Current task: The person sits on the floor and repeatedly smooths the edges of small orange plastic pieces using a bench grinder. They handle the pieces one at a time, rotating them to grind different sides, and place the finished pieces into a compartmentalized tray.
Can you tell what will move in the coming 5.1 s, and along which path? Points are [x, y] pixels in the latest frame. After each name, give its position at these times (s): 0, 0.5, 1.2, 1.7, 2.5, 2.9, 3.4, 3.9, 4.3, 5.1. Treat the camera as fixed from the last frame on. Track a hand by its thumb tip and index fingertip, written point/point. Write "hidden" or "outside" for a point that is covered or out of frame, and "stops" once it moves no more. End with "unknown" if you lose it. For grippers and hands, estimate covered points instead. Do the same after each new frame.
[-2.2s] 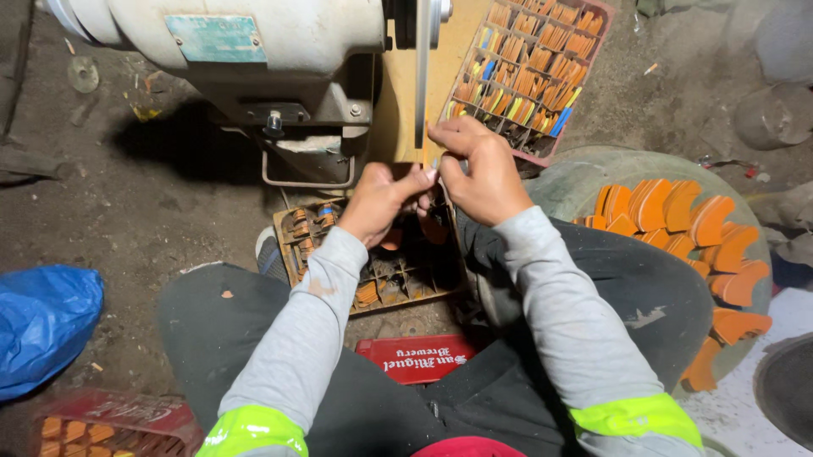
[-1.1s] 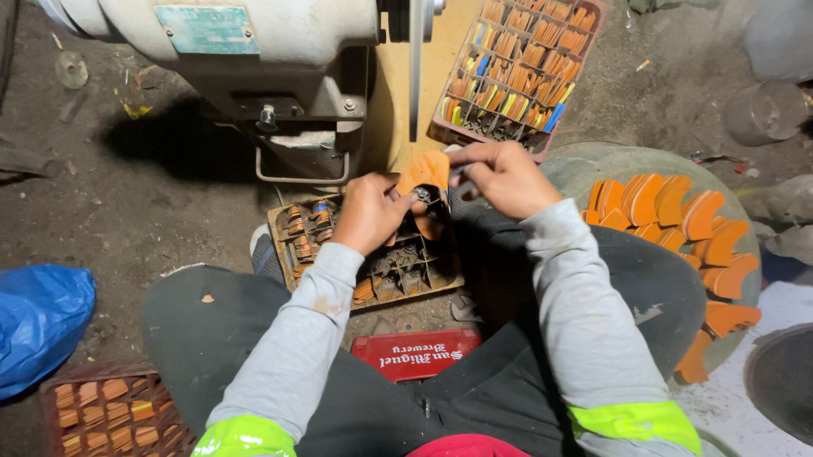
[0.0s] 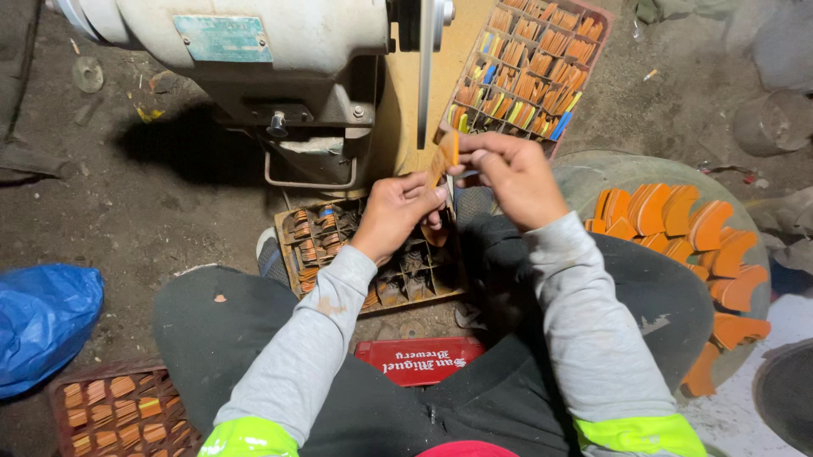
curved orange plastic piece: [445, 155] [423, 192] [387, 216] [432, 207] [385, 216] [358, 220] [347, 226] [388, 260] [407, 228] [410, 217]
curved orange plastic piece: hidden hidden hidden [427, 231] [426, 222] [425, 218] [426, 209] [424, 230] [444, 195] [432, 157]
left hand: [443, 193]/[448, 179] [406, 207]/[403, 184] [358, 217]/[342, 189] [351, 221]/[337, 195] [380, 200]/[378, 199] [345, 193]/[344, 196] [345, 194]/[341, 199] [398, 197]/[416, 225] [438, 229]/[431, 206] [439, 192]/[438, 178]
right hand: [476, 152]/[453, 142] [459, 168]/[446, 167] [400, 223]/[408, 220] [447, 206]/[450, 204] [407, 215]/[406, 215] [432, 238]/[442, 215] [425, 220]/[434, 206] [442, 228]/[441, 216] [466, 186]/[465, 163] [464, 170]/[444, 146]

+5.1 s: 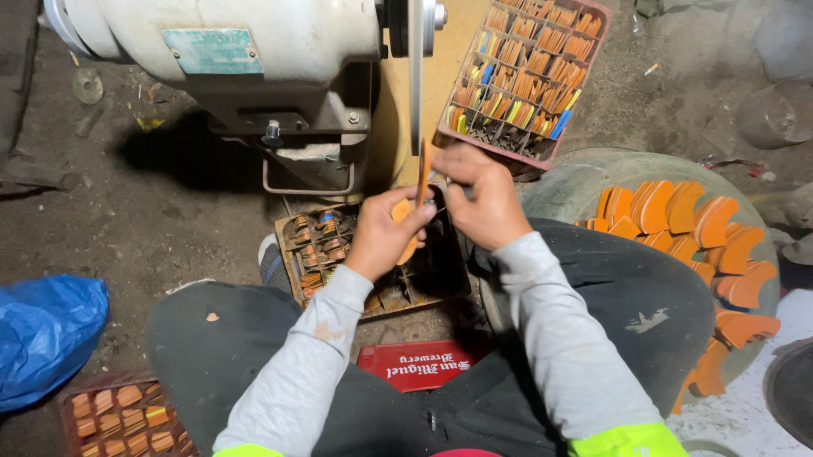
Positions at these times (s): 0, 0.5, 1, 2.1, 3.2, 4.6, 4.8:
curved orange plastic piece: [424, 171] [419, 166] [425, 164] [440, 210] [427, 166] [423, 204] [423, 199]
left hand: [432, 206]/[431, 191] [428, 199]/[432, 192] [434, 202]/[438, 195] [446, 244]/[425, 199] [436, 201]/[435, 196] [416, 229]/[405, 186] [417, 225]/[401, 178]
right hand: [456, 184]/[435, 160] [444, 181]/[426, 152] [451, 183]/[432, 153] [454, 197]/[455, 182] [456, 181]/[435, 159] [465, 195]/[442, 185] [447, 206]/[444, 194]

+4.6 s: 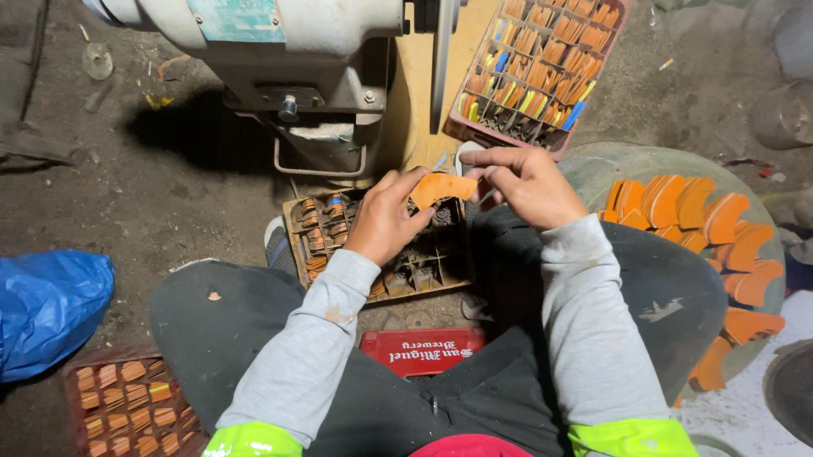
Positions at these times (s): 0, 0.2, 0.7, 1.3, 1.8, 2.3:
curved orange plastic piece: hidden hidden hidden [414, 193] [427, 198] [421, 215]
curved orange plastic piece: [442, 187] [441, 182] [456, 152] [440, 147] [446, 139] [438, 148]
left hand: [433, 212]/[425, 168] [435, 208]/[421, 160] [440, 199]/[441, 172] [441, 185]/[440, 173] [449, 167]/[454, 160] [446, 188]/[450, 176]
right hand: [485, 179]/[462, 168] [465, 190]/[463, 178] [451, 172]/[469, 171] [470, 165]/[448, 136] [469, 151]/[454, 117] [461, 169]/[445, 141]

